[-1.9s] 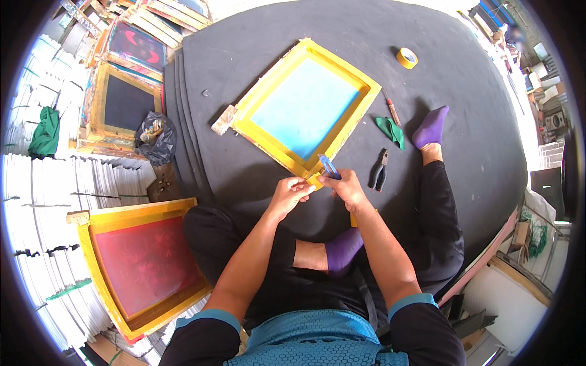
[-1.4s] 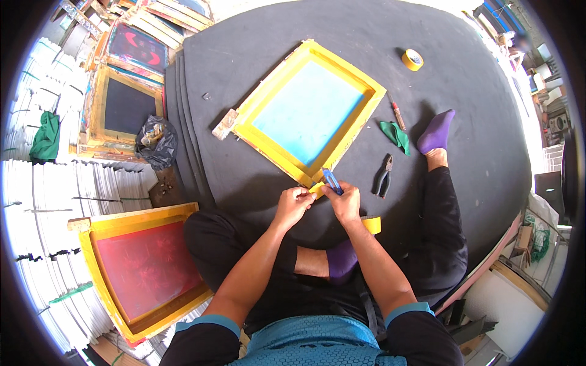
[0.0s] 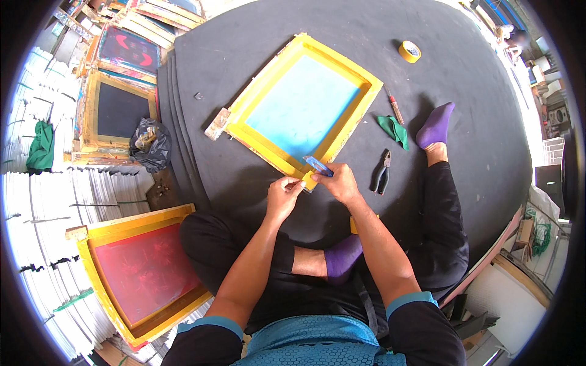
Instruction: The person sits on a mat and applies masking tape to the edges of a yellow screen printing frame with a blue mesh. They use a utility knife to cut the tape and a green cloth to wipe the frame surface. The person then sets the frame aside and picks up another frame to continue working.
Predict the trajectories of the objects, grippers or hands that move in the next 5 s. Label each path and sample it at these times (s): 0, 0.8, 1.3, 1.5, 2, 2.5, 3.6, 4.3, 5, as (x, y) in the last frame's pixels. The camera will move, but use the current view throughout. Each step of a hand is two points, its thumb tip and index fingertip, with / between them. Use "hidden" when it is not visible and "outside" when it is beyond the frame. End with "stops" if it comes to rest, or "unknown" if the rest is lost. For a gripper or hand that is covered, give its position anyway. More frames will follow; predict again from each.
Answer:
blue utility knife: (319, 167) (314, 169) (312, 171) (316, 169) (318, 170) (323, 184) (305, 181) (374, 165) (410, 170)
left hand: (303, 181)/(300, 182) (303, 182)/(296, 183) (303, 183)/(296, 184) (303, 182)/(295, 182) (305, 175)/(294, 179) (308, 175)/(296, 178) (308, 175)/(296, 181) (316, 187)/(304, 171) (308, 186)/(300, 170)
right hand: (314, 177)/(321, 174) (313, 176)/(320, 174) (312, 177)/(319, 175) (314, 175)/(326, 168) (310, 172)/(334, 167) (325, 188)/(336, 176) (317, 184)/(317, 178) (378, 168)/(380, 162) (376, 178)/(382, 166)

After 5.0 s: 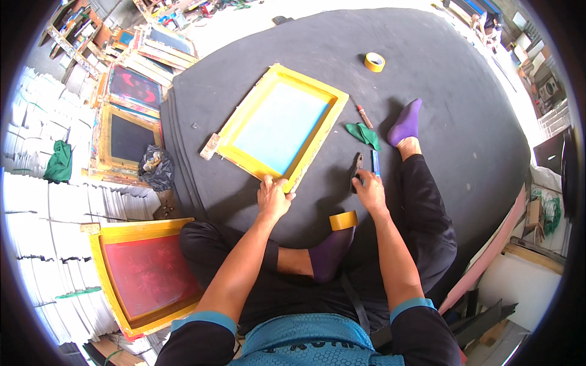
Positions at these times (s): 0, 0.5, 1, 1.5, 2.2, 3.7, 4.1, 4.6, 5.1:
yellow screen printing frame with blue mesh: (282, 127) (282, 127) (282, 127) (282, 127) (282, 127) (270, 134) stops
yellow tape roll: (343, 221) (343, 220) (365, 168) stops
green cloth: (363, 135) (363, 135) (363, 135) (359, 134) (290, 88) (302, 81) (289, 93) stops
left hand: (293, 195)/(285, 182) (291, 182)/(285, 182) (293, 189)/(281, 185) (276, 195)/(266, 181) (230, 160)/(214, 145) (232, 160)/(214, 148) unknown
right hand: (355, 181)/(360, 170) (339, 216)/(345, 213) (358, 172)/(365, 171) (362, 147)/(368, 138) (284, 99)/(288, 88) (303, 88)/(306, 83) (293, 100)/(295, 92) (288, 104)/(292, 98) (276, 112)/(281, 111)

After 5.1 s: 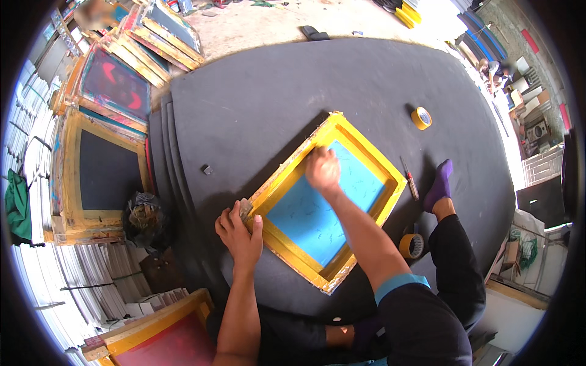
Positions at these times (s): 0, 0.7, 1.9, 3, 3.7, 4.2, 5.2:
green cloth: (329, 137) (334, 132) (262, 211) (256, 218) (255, 221) (253, 215) (281, 245)
left hand: (258, 219)/(237, 204) (256, 222)/(234, 207) (219, 222)/(226, 204) (239, 219)/(229, 207) (237, 220)/(227, 206) stops
right hand: (310, 160)/(314, 159) (328, 140)/(332, 132) (270, 227)/(256, 217) (254, 219)/(253, 213) (262, 226)/(255, 221) (256, 227)/(250, 223) (297, 250)/(285, 251)

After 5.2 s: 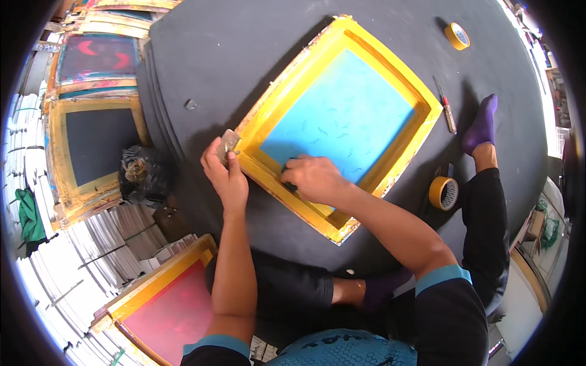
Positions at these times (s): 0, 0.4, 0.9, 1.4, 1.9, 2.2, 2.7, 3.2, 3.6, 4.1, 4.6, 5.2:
green cloth: (289, 178) (335, 212) (357, 211) (363, 198) (401, 148) (412, 130) (421, 119) (433, 109) (418, 116) (426, 107) (422, 98) (359, 38)
right hand: (308, 184)/(294, 185) (342, 211)/(335, 209) (359, 223)/(355, 219) (368, 203)/(369, 201) (404, 152)/(407, 149) (416, 134)/(418, 130) (424, 124)/(426, 120) (435, 113)/(439, 112) (425, 121)/(426, 117) (430, 112)/(433, 113) (424, 100)/(427, 100) (366, 46)/(364, 41)

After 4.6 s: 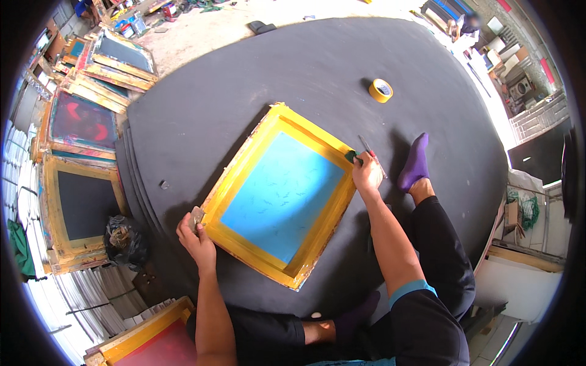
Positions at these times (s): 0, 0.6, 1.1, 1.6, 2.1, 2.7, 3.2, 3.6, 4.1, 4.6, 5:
yellow screen printing frame with blue mesh: (282, 196) (285, 198) (283, 197) (285, 196) (293, 210) (277, 197) (270, 202) stops
green cloth: (353, 157) (292, 118) (286, 124) (291, 155) (364, 227) (335, 163) (319, 160) (315, 157) (195, 181) (331, 165) (315, 156)
left hand: (198, 226)/(188, 214) (201, 229)/(190, 216) (202, 227)/(190, 215) (205, 225)/(193, 213) (220, 246)/(208, 248) (271, 278)/(255, 275) (230, 236)/(209, 234) (232, 236)/(208, 231) (234, 238)/(209, 231) (237, 234)/(210, 227) (235, 235)/(211, 227)
right hand: (355, 158)/(357, 157) (299, 124)/(298, 120) (282, 137)/(281, 129) (284, 165)/(283, 160) (340, 226)/(358, 217) (327, 178)/(326, 160) (322, 179)/(324, 160) (324, 176)/(327, 161) (220, 193)/(215, 183) (327, 184)/(336, 171) (314, 174)/(313, 161)

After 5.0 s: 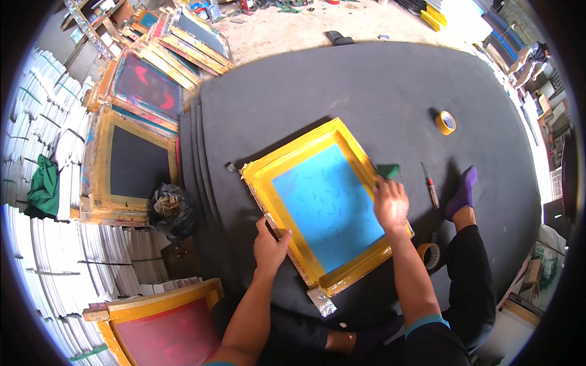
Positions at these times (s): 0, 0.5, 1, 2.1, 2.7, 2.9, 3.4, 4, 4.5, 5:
yellow screen printing frame with blue mesh: (328, 207) (328, 208) (329, 207) (331, 223) stops
yellow tape roll: (428, 256) (428, 256) (428, 256) (412, 254) (377, 290) (375, 290) (372, 287) (377, 302) (379, 307) (374, 295)
green cloth: (388, 172) (356, 182) (415, 193) (419, 198) stops
left hand: (289, 231)/(267, 218) (290, 231)/(267, 219) (284, 226)/(263, 217) (346, 259)/(341, 248) (369, 285)/(368, 262) (369, 285)/(363, 262) (370, 282)/(362, 262) (366, 287)/(360, 272) (373, 300)/(367, 294) (361, 286)/(357, 285)
right hand: (378, 190)/(380, 177) (353, 182)/(367, 190) (395, 210)/(409, 195) (413, 271)/(416, 265) (386, 304)/(391, 289) (390, 300)/(394, 287) (389, 295)/(391, 288) (383, 295)/(388, 293) (377, 301)/(381, 291) (373, 310)/(383, 291)

